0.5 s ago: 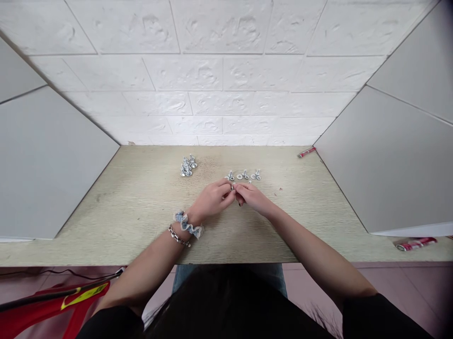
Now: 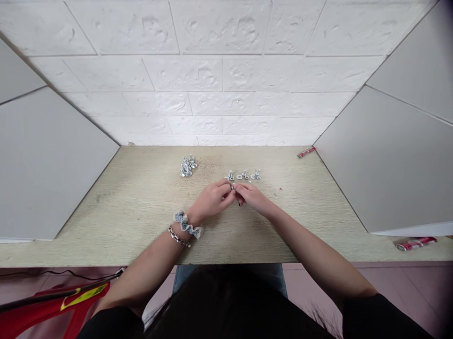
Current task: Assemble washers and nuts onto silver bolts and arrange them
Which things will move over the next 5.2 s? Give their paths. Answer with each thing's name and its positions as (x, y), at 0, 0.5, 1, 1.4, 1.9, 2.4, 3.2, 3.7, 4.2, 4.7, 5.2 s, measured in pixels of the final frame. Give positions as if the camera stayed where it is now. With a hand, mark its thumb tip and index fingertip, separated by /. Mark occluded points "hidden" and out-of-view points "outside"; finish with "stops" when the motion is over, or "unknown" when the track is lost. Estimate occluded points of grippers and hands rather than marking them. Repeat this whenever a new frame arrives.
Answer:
right hand: (232, 184)/(236, 197) (231, 184)/(235, 198) (232, 187)/(235, 198) (233, 189)/(235, 200) (234, 190)/(236, 201) (233, 182)/(237, 198) (234, 183)/(238, 193) (234, 180)/(240, 199) (235, 178)/(242, 195) (236, 187)/(237, 185) (235, 194)/(234, 193)

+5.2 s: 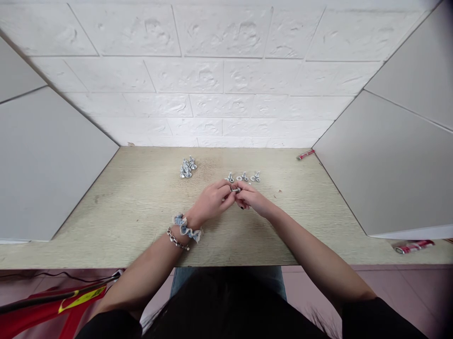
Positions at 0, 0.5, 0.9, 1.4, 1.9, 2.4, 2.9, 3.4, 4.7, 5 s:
small silver nut: (233, 189) (233, 189) (232, 189) (232, 189) (233, 188) (230, 186) (231, 187) (229, 184) hidden (222, 183)
left hand: (234, 193)/(230, 201) (234, 197)/(230, 203) (233, 192)/(228, 199) (233, 193)/(228, 199) (233, 192)/(228, 199) (231, 191)/(226, 198) (231, 191)/(226, 198) (231, 188)/(226, 197) (227, 186)/(223, 191) (222, 201)/(224, 194)
right hand: (235, 195)/(234, 194) (234, 204)/(232, 204) (235, 197)/(231, 196) (234, 186)/(240, 197) (237, 179)/(242, 198) (240, 176)/(236, 190) (237, 187)/(238, 187) (232, 184)/(232, 187) (245, 177)/(254, 188) (250, 181)/(258, 188)

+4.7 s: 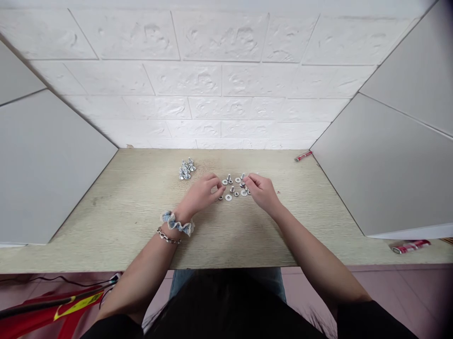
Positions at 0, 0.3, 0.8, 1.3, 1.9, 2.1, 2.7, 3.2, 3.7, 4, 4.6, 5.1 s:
small silver nut: hidden (220, 184) (220, 183) (220, 182) (220, 185) (220, 185) hidden hidden hidden hidden (212, 171) (211, 169)
left hand: (226, 188)/(221, 193) (221, 203)/(222, 196) (221, 199)/(221, 199) (221, 183)/(219, 181) (221, 201)/(221, 201) (221, 200)/(220, 201) (219, 183)/(220, 182) (230, 194)/(227, 194) (227, 191)/(225, 196) (223, 183)/(225, 183) (214, 173)/(213, 170) (208, 171)/(207, 168)
right hand: (243, 179)/(252, 190) (248, 183)/(256, 189) (261, 182)/(264, 188) (262, 185)/(262, 188) (266, 168)/(265, 175) (267, 167)/(265, 174) (264, 166)/(261, 175) (257, 169)/(256, 178) (257, 168)/(257, 165) (261, 167)/(260, 161) (259, 184)/(257, 186) (258, 185)/(257, 187)

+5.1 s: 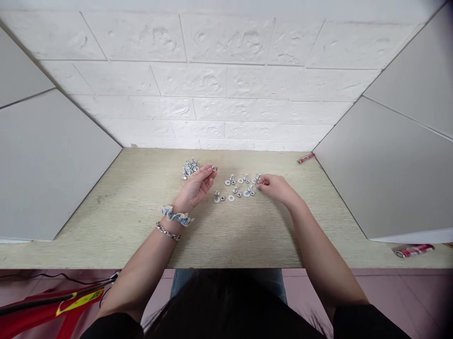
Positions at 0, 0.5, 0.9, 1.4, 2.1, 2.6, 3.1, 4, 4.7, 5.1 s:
silver bolt with washer: (260, 186) (291, 156) (290, 156) (279, 166) (278, 170) (267, 192) (262, 189) (267, 187) stops
right hand: (260, 186)/(259, 188) (288, 156)/(290, 156) (290, 159)/(289, 155) (278, 166)/(279, 160) (277, 174)/(275, 163) (276, 196)/(269, 197) (266, 194)/(259, 192) (267, 189)/(258, 187) stops

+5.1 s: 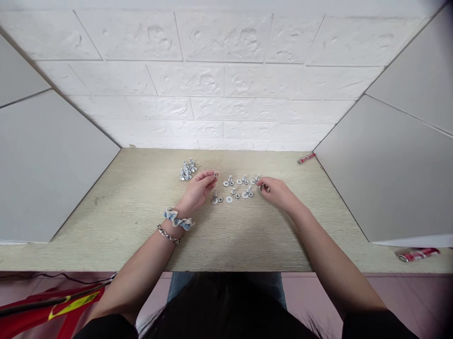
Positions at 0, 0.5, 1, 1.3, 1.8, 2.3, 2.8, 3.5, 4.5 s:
silver bolt with washer: (264, 187) (266, 184) (262, 186) (263, 184) (260, 184) (263, 184) (242, 189) (237, 201) (237, 198)
small silver nut: (216, 174) (216, 174) (217, 174) (217, 174) (216, 174) (214, 173) (220, 181) (234, 201) (234, 198)
left hand: (215, 176)/(214, 175) (215, 177)/(214, 175) (216, 177)/(214, 175) (215, 177)/(214, 174) (216, 177)/(214, 175) (215, 175)/(212, 172) (221, 184)/(222, 182) (240, 206)/(237, 202) (239, 205)/(241, 196)
right hand: (265, 189)/(257, 188) (267, 187)/(259, 182) (261, 187)/(254, 184) (259, 186)/(254, 184) (258, 186)/(253, 184) (261, 184)/(256, 184) (243, 187)/(245, 172) (236, 207)/(234, 190) (237, 202)/(237, 189)

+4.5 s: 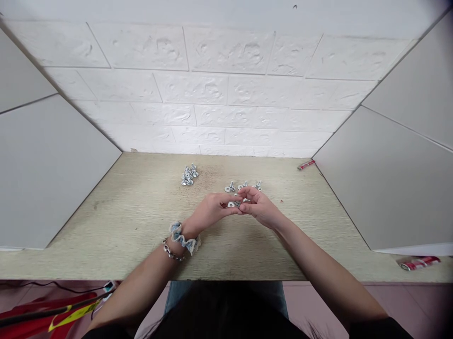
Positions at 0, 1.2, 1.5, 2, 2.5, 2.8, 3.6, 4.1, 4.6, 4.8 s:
silver bolt with washer: (240, 204) (239, 204) (240, 204) (248, 201) (261, 197) (261, 195) (257, 194) (258, 194) (257, 195) (260, 193)
small silver nut: (237, 204) (237, 204) (238, 204) (246, 201) (261, 197) (260, 195) (257, 193) (258, 194) (257, 194) (260, 192)
left hand: (242, 211)/(243, 202) (241, 211)/(243, 203) (241, 211)/(242, 205) (243, 214)/(245, 200) (241, 213)/(242, 204) (241, 212)/(241, 205) (240, 207)/(240, 208) stops
right hand: (240, 208)/(240, 195) (239, 206)/(239, 197) (239, 205)/(238, 197) (247, 201)/(247, 194) (265, 199)/(263, 194) (264, 197)/(263, 193) (263, 187)/(262, 186) (262, 192)/(260, 190) stops

